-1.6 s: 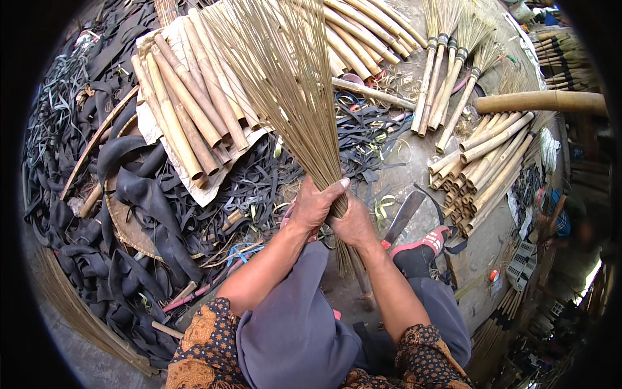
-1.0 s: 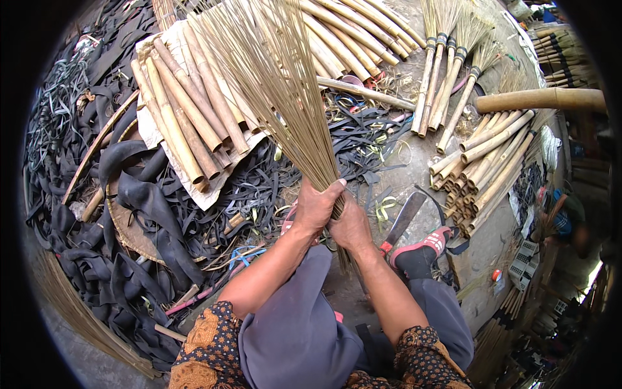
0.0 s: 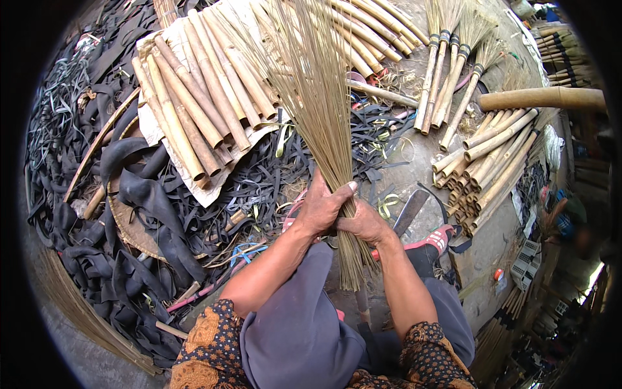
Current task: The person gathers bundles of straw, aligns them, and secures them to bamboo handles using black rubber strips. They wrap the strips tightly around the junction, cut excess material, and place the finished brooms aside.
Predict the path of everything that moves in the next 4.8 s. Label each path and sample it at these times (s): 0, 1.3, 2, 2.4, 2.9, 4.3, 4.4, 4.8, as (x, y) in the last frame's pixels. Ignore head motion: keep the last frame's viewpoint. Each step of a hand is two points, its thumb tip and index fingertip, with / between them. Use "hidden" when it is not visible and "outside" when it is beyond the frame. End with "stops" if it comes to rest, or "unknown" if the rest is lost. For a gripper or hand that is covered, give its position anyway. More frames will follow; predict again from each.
straw broom with bamboo handle: (337, 179) (271, 179) (285, 193) (261, 172) (279, 184) (230, 182) (232, 183) (236, 187)
left hand: (354, 183)/(341, 162) (224, 187)/(182, 168) (245, 230)/(232, 207) (254, 200)/(245, 186) (280, 203)/(269, 192) (235, 202)/(224, 188) (238, 201)/(225, 188) (240, 204)/(229, 191)
right hand: (332, 222)/(326, 209) (281, 200)/(296, 187) (258, 203)/(263, 197) (362, 188)/(366, 188) (347, 202)/(346, 199) (325, 169)/(327, 168) (346, 159)/(356, 149) (260, 220)/(263, 221)

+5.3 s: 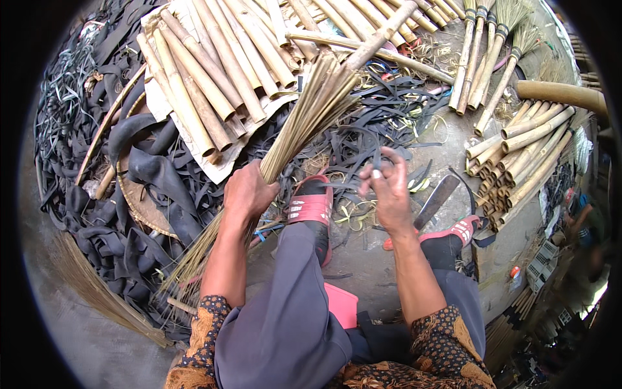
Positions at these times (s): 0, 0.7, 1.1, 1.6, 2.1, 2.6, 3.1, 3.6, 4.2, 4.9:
straw broom with bamboo handle: (273, 163) (324, 187) (324, 188) (323, 188) (335, 198) (338, 188) (332, 192) (342, 197) (342, 196) (336, 186)
black rubber strip: (375, 165) (333, 190) (332, 190) (339, 206) (332, 194) (314, 195) (342, 215) (342, 199) (340, 199) (333, 188)
left hand: (273, 186)/(261, 174) (322, 202)/(308, 181) (316, 194)/(307, 163) (323, 208)/(322, 191) (341, 224)/(341, 207) (332, 209)/(325, 192) (348, 196)/(332, 197) (355, 209)/(346, 194) (335, 207)/(329, 182) (345, 188)/(336, 192)
right hand: (376, 170)/(377, 157) (342, 206)/(338, 217) (340, 195)/(341, 212) (361, 229)/(357, 236) (348, 189)/(348, 176) (332, 178)/(333, 201) (363, 250)/(356, 252) (361, 206)/(366, 202) (350, 188)/(351, 182) (337, 207)/(347, 204)

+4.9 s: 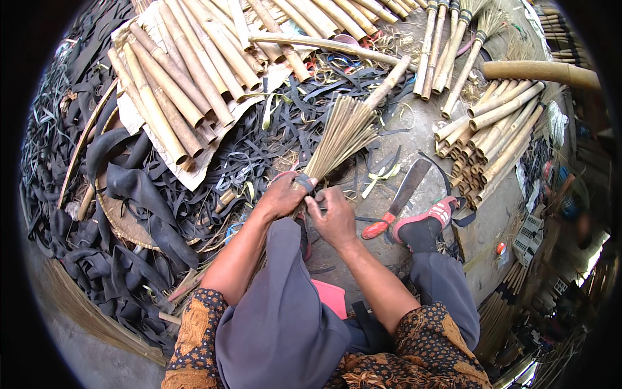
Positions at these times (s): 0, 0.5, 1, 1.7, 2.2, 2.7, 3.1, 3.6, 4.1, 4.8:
straw broom with bamboo handle: (307, 181) (310, 184) (310, 185) (320, 195) (318, 191) (321, 188) (322, 188) (321, 190) (322, 194) (316, 192)
black rubber strip: (305, 183) (309, 183) (307, 184) (316, 198) hidden hidden hidden hidden hidden hidden
machete with orange-red handle: (401, 198) (401, 198) (401, 198) (401, 198) (401, 197) (417, 193) (410, 178) (383, 196) (420, 184) (418, 181)
left hand: (316, 181)/(308, 187) (319, 188)/(310, 183) (325, 187)/(304, 185) (337, 199)/(317, 182) (331, 206)/(315, 184) (325, 203)/(311, 186) (322, 202)/(312, 187) (322, 202)/(312, 189) (332, 210)/(312, 206) (325, 209)/(309, 197)
right hand: (311, 201)/(320, 197) (324, 193)/(330, 189) (309, 205)/(314, 205) (301, 215)/(307, 211) (380, 211)/(400, 211) (407, 202)/(406, 205) (411, 187)/(412, 190) (392, 207)/(394, 210) (404, 202)/(404, 203) (410, 194)/(412, 200)

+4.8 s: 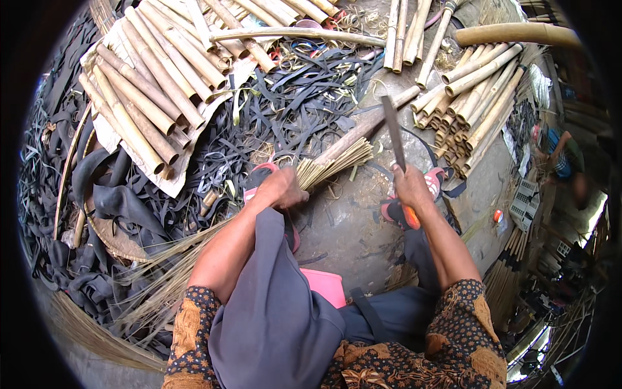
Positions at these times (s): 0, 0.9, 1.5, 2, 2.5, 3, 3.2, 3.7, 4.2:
machete with orange-red handle: (399, 156) (397, 163) (357, 186) (383, 173) (362, 194) (373, 196) (370, 195) (375, 184) (362, 191)
left hand: (307, 196)/(290, 187) (310, 196)/(296, 190) (306, 191)/(289, 178) (311, 191)/(297, 182) (310, 190)/(287, 178) (307, 194)/(299, 183) (315, 191)/(298, 185) (316, 196)/(296, 188) (315, 193)/(303, 179)
right hand: (393, 170)/(396, 176) (386, 182)/(389, 187) (371, 195)/(372, 197) (384, 194)/(386, 197) (372, 199)/(373, 202) (376, 205)/(377, 204) (372, 209)/(374, 209) (385, 188)/(387, 187) (362, 210)/(364, 211)

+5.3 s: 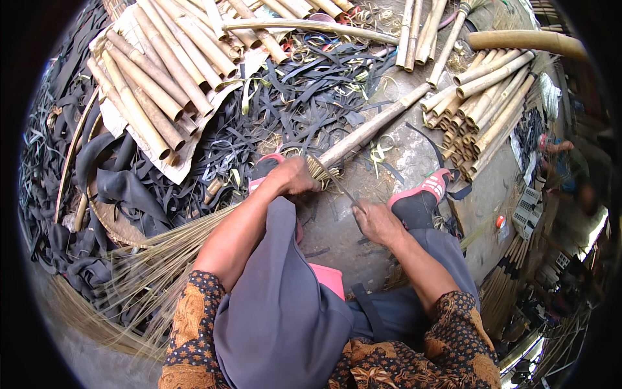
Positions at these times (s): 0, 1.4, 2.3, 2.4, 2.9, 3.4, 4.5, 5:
right hand: (357, 208)/(360, 208) (355, 215)/(358, 215) (357, 212)/(362, 213) (358, 214)/(361, 212) (356, 213)/(359, 212) (353, 209)/(356, 210) (349, 210)/(352, 208) (346, 207)/(347, 205)

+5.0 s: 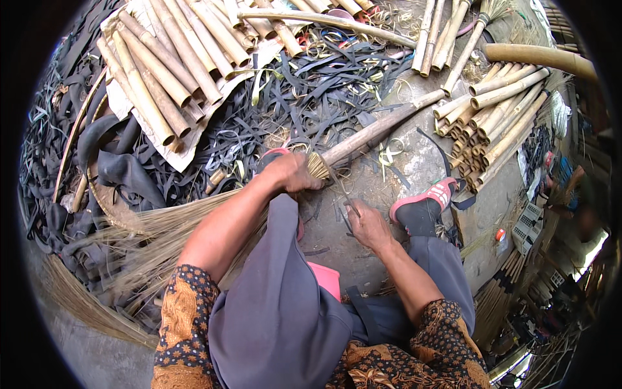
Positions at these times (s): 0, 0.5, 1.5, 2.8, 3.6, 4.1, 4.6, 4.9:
machete with orange-red handle: (345, 194) (347, 156) (356, 171) (386, 193) (384, 179) stops
left hand: (319, 187)/(295, 180) (320, 186)/(303, 179) (321, 181)/(303, 174) (323, 181)/(302, 166) (309, 188)/(297, 166) (305, 193)/(289, 163) (306, 176)/(300, 172) (308, 173)/(302, 167)
right hand: (350, 208)/(351, 206) (334, 180)/(341, 175) (361, 193)/(362, 186) (389, 198)/(397, 187) (316, 161)/(297, 140) (321, 164)/(314, 157) stops

